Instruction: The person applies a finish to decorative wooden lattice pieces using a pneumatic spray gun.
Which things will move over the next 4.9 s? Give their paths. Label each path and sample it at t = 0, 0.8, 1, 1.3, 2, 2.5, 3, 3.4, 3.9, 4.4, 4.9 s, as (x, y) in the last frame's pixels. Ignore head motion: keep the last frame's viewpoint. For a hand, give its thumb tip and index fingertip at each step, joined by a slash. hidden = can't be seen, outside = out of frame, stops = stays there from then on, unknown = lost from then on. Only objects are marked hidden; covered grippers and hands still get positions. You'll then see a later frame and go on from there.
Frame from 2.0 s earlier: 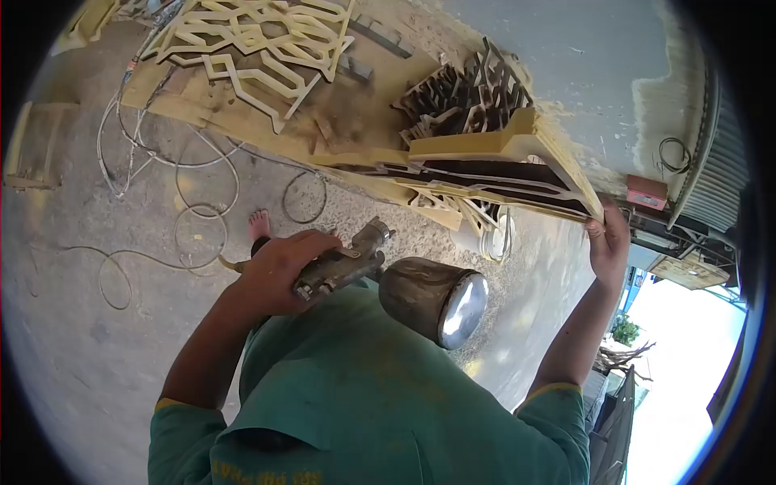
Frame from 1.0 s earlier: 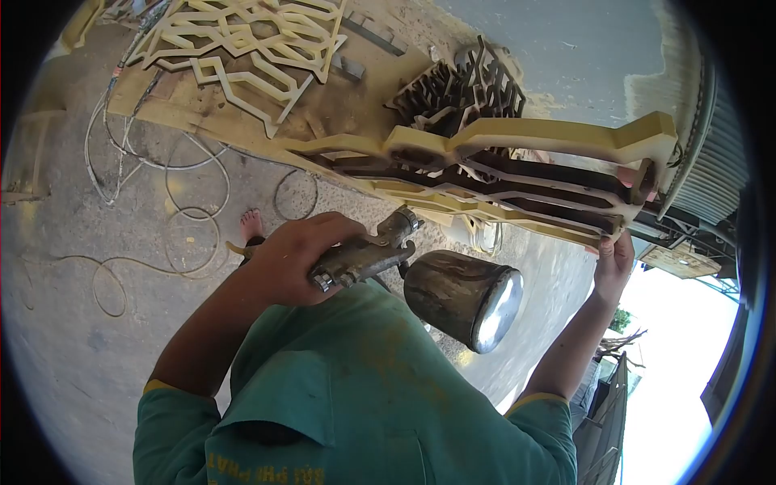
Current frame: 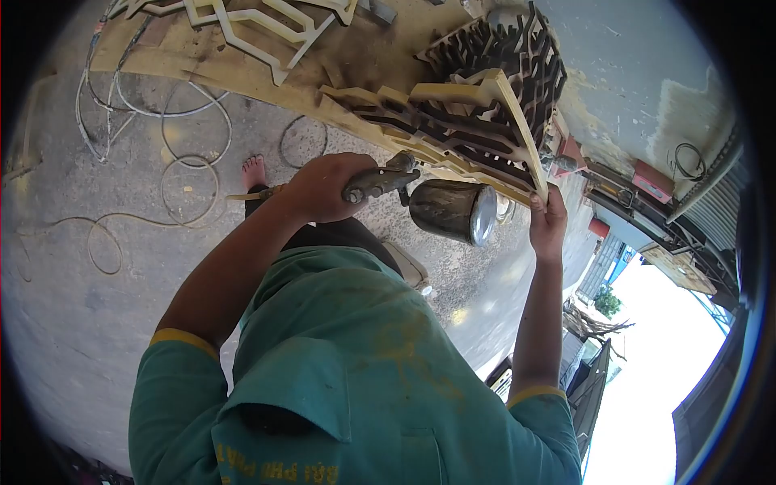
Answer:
metal spray gun with paint cup: (417, 200) (419, 192) (429, 196) (416, 205) (463, 202) (465, 193) (456, 192) (443, 182) (431, 174) (429, 174) (423, 178)
yellow and brown wooden lattice panel: (443, 133) (448, 132) (448, 130) (447, 132) (449, 128) (442, 113) (445, 139) (444, 135) (441, 119) stops
left hand: (360, 199)/(373, 172) (369, 191)/(379, 168) (376, 198)/(387, 174) (369, 217)/(370, 188) (431, 228)/(418, 211) (433, 217)/(418, 199) (423, 219)/(408, 200) (409, 212)/(400, 192) (388, 196)/(382, 165) (376, 189)/(379, 159) (368, 188)/(375, 154)
right hand: (534, 191)/(534, 185) (533, 192)/(534, 186) (533, 191)/(534, 184) (536, 189)/(541, 183) (557, 127)/(548, 120) (561, 104)/(551, 100) (552, 140)/(541, 131) (554, 140)/(543, 131) (555, 141)/(550, 135) (554, 150)/(551, 147) (550, 161)/(550, 149)

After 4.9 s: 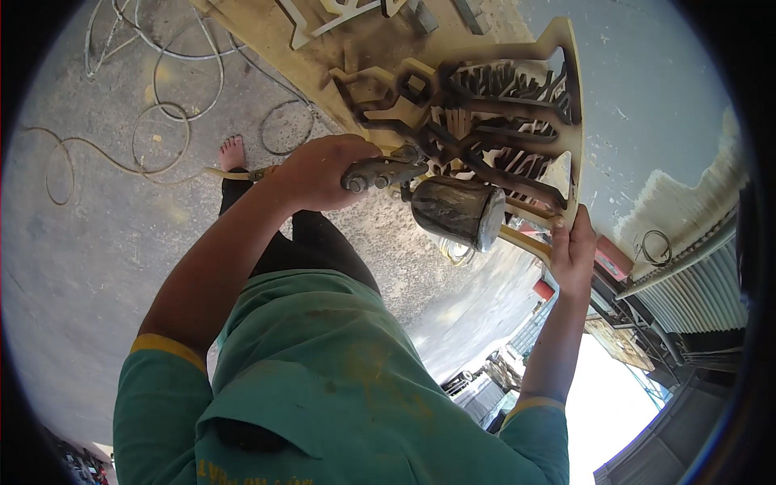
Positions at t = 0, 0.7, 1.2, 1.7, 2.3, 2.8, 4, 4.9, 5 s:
metal spray gun with paint cup: (422, 196) (413, 261) (555, 391) (557, 391) (540, 411) (549, 414) (571, 395) (569, 387) (569, 384)
yellow and brown wooden lattice panel: (458, 139) (476, 167) (534, 168) hidden hidden hidden (516, 143) (523, 141) (528, 140)
left hand: (357, 190)/(378, 154) (328, 242)/(365, 202) (487, 394)/(539, 349) (508, 392)/(542, 357) (489, 415)/(529, 383) (503, 419)/(542, 388) (503, 405)/(549, 374) (494, 398)/(545, 367) (495, 394)/(548, 361)
right hand: (560, 217)/(560, 204) (587, 261)/(575, 249) (591, 299)/(586, 254) unknown

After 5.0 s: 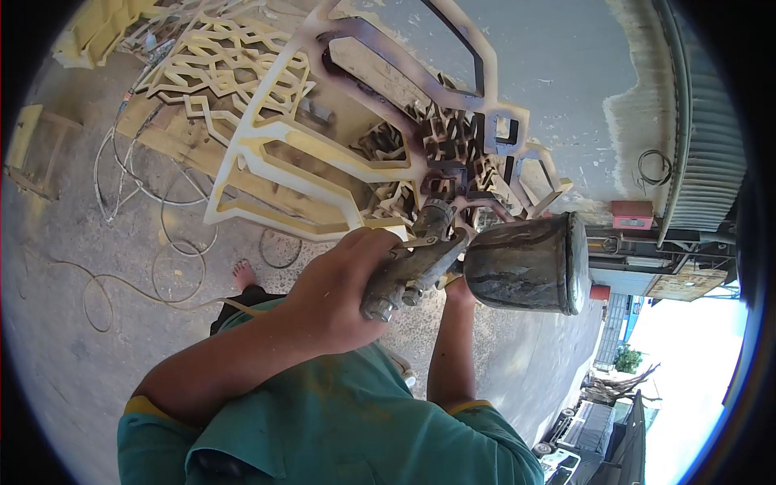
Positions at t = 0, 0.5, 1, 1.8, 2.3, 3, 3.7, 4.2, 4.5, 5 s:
metal spray gun with paint cup: (470, 262) (357, 261) (352, 259) (332, 200) (339, 166) (333, 176) (326, 199) (321, 207) (321, 202) (318, 200)
yellow and brown wooden lattice panel: (406, 145) (413, 175) (393, 177) (366, 118) (397, 108) (384, 114) (379, 118) (385, 116) stops
left hand: (383, 298)/(396, 239) (302, 281)/(307, 242) (317, 283)/(313, 258) (307, 231)/(300, 208) (320, 202)/(310, 176) (313, 209)/(305, 187) (302, 230)/(298, 211) (300, 236)/(293, 217) (302, 233)/(294, 214) (295, 231)/(293, 212)
right hand: (489, 252)/(474, 233) (506, 215)/(493, 214) (451, 140)/(447, 132) (384, 32)/(386, 32) (416, 7)/(423, 17) (403, 25)/(404, 27) (392, 31)/(390, 32) (400, 27)/(400, 28) stops

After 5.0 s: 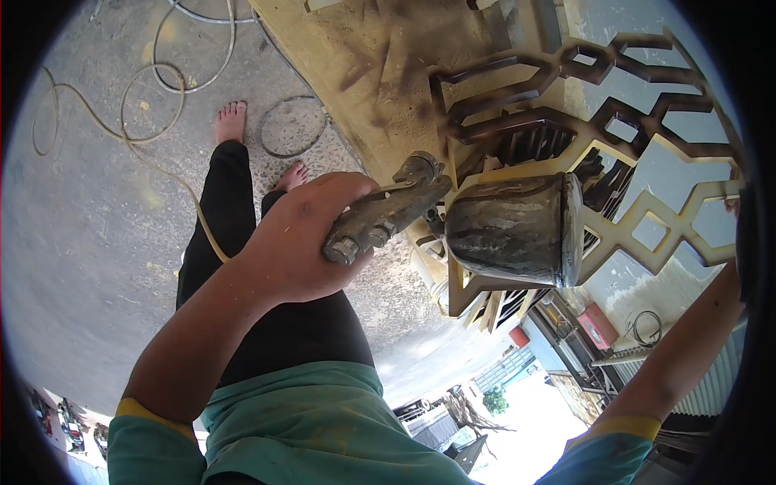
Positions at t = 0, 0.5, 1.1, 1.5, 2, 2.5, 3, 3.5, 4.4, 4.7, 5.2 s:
metal spray gun with paint cup: (451, 222) (492, 239) (459, 245) (482, 255) (457, 253) (460, 355) outside outside hidden outside outside
yellow and brown wooden lattice panel: (597, 145) (600, 146) (598, 148) (599, 148) (598, 149) (586, 130) (627, 203) (622, 242) (624, 233) (621, 247) (624, 233)
left hand: (351, 244)/(375, 198) (393, 258)/(415, 199) (364, 266)/(383, 212) (380, 268)/(403, 216) (366, 275)/(380, 219) (312, 372)/(328, 317) outside outside outside outside outside

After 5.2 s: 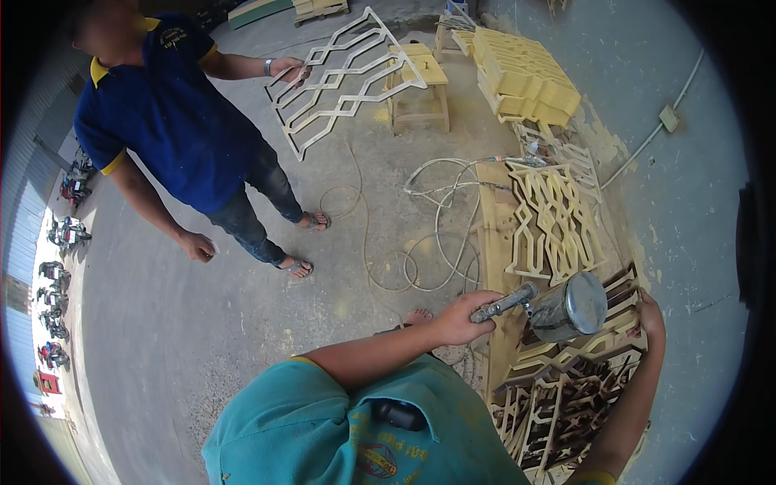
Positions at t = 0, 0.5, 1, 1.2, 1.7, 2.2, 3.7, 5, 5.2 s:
yellow and brown wooden lattice panel: (586, 341) (583, 336) (581, 323) stops
left hand: (490, 327)/(504, 299) (485, 329)/(498, 299) (477, 334)/(492, 305) (479, 336)/(493, 308) (483, 339)/(498, 311) stops

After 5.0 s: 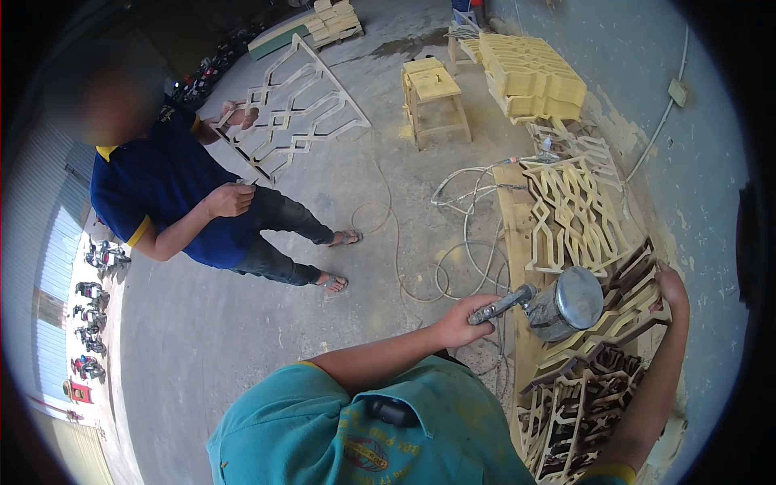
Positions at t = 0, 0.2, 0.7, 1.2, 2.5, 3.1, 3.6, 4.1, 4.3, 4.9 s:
metal spray gun with paint cup: (537, 303) (536, 302) (536, 319) (528, 310) (541, 327) (571, 329) (572, 330) (569, 334) (572, 329) (558, 338)
yellow and brown wooden lattice panel: (610, 319) (606, 319) (602, 324) (603, 336) (609, 314) (612, 319) stops
left hand: (487, 329)/(503, 301) (487, 330)/(502, 303) (486, 343)/(501, 316) (484, 327)/(500, 309) (504, 319)/(523, 301) (537, 328)/(550, 311) (537, 330)/(549, 316) (533, 338)/(546, 317) (538, 332)/(550, 312) (525, 341)/(537, 322)
right hand: (660, 275)/(657, 259) (659, 275)/(657, 258) (660, 283)/(660, 264) (658, 298)/(653, 299) (664, 262)/(662, 268) stops

